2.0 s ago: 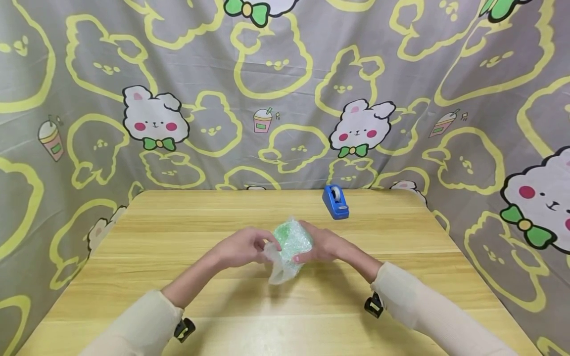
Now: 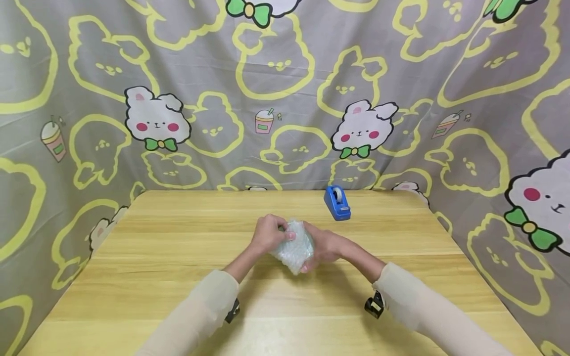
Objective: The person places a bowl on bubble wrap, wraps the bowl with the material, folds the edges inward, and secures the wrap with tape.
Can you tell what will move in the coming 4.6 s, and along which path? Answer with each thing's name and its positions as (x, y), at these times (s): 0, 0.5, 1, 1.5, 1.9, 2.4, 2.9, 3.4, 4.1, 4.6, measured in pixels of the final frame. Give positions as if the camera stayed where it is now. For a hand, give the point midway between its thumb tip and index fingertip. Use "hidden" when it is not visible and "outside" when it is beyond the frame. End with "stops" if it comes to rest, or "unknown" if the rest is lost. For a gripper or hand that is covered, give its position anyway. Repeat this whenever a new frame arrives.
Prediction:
left hand: (292, 238) (293, 235) (293, 231) (292, 231) (290, 226) (290, 227) (294, 233) (297, 247) stops
right hand: (299, 250) (293, 247) (297, 245) (302, 238) stops

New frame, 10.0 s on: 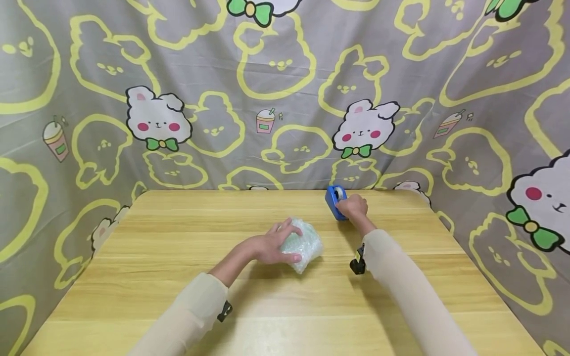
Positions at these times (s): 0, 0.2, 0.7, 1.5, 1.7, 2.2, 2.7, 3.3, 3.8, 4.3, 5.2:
strip of clear tape: hidden hidden hidden (346, 207) (346, 208) (346, 209) (346, 208) (345, 209) (326, 205) (297, 216) (298, 221)
right hand: (344, 206) (343, 206) (349, 201) (352, 208) (351, 209) (352, 210) (352, 210) (352, 213) (329, 208) (299, 219) (302, 222)

